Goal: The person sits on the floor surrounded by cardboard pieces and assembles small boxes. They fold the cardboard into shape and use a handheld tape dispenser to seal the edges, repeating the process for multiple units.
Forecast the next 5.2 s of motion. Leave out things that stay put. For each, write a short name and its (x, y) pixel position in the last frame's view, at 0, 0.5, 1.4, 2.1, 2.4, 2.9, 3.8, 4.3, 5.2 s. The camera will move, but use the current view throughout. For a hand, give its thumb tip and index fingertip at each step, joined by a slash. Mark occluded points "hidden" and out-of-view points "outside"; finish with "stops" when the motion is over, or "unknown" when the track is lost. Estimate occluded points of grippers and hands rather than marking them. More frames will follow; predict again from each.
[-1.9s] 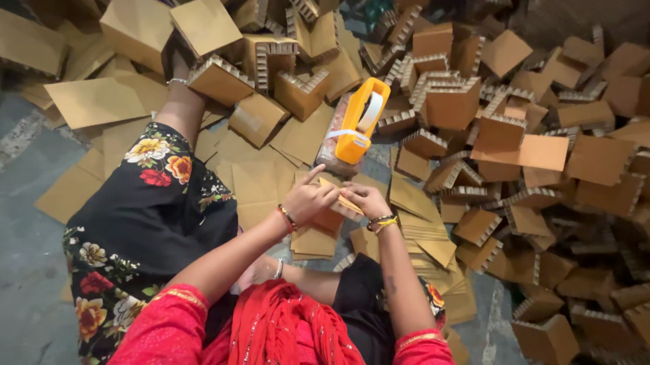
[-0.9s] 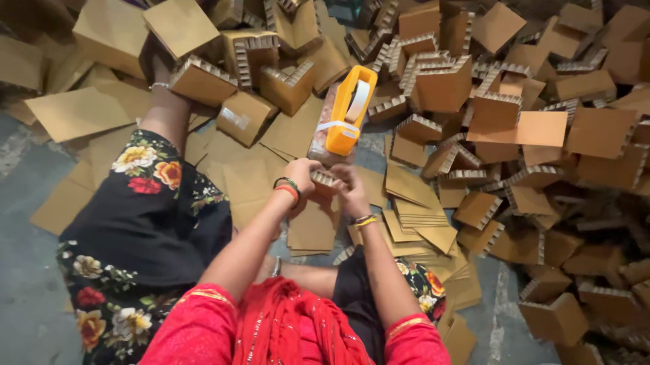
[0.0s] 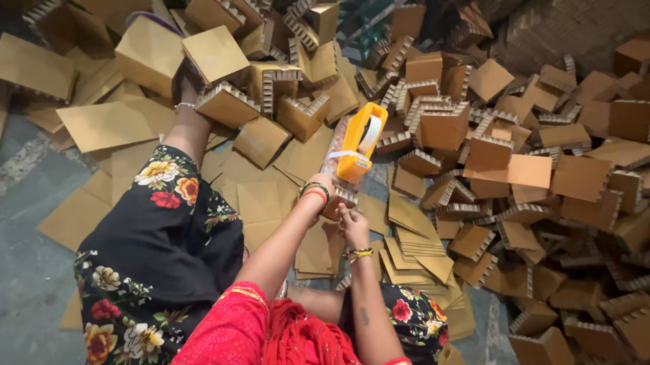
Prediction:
honeycomb cardboard corner piece with cover sheet: (340, 202) (337, 203) (335, 233) hidden hidden hidden hidden hidden hidden
honeycomb cardboard corner piece: (441, 193) (441, 193) (441, 193) (448, 197) (446, 191) (333, 250) (317, 251) (314, 252) (318, 234)
thin brown cardboard sheet: (410, 215) (410, 215) (410, 215) (410, 215) (410, 215) (410, 215) (410, 215) (410, 215) (391, 212)
left hand: (335, 196)/(334, 187) (332, 194)/(337, 184) (336, 249)/(339, 241) (244, 180)/(246, 174) (282, 235)/(283, 228) (302, 231)/(299, 198) (309, 227)/(316, 197) (320, 213)/(322, 194) (306, 230)/(314, 214)
right hand: (343, 205)/(339, 214) (343, 199)/(349, 194) (345, 230)/(347, 222) (427, 202)/(437, 194) (439, 198)/(454, 197) (324, 275)/(320, 258) (321, 241)/(320, 229) (321, 240)/(321, 226) (390, 223)/(402, 198)

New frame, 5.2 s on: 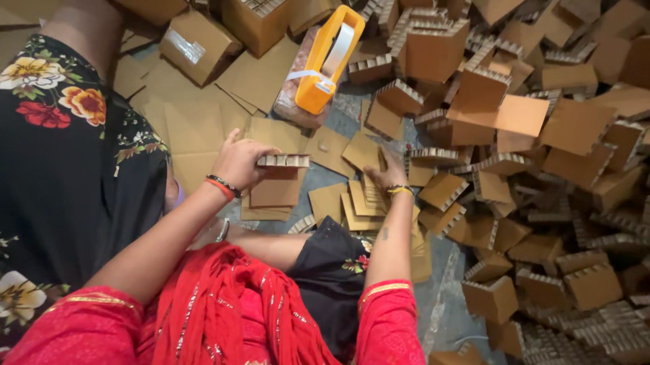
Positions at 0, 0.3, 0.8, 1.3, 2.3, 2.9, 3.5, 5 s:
honeycomb cardboard corner piece: (278, 178) (275, 179) (263, 176) (278, 177) (282, 150) (284, 146) (290, 141) (274, 173)
thin brown cardboard sheet: (367, 156) (358, 156) (293, 182) (296, 181) (291, 159) (293, 152) (302, 148) (292, 163)
left hand: (266, 172)/(276, 154) (266, 171)/(276, 156) (269, 165)/(282, 153) (265, 188)/(286, 164) (281, 156)/(281, 140) (284, 132)/(286, 134) (290, 128)/(292, 127) (279, 177)/(284, 168)
right hand: (366, 168)/(381, 140) (355, 164)/(372, 143) (292, 194)/(296, 178) (283, 179)/(297, 161) (288, 157)/(296, 144) (356, 106)/(351, 97) (298, 149)/(296, 162) (312, 149)/(312, 140)

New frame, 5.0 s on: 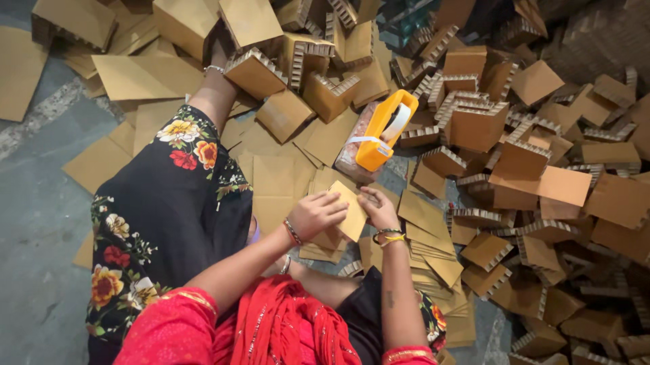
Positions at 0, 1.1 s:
honeycomb cardboard corner piece: (343, 213) (347, 199)
left hand: (337, 220)/(343, 213) (337, 191)/(333, 190)
right hand: (363, 201)/(363, 193) (344, 202)/(352, 189)

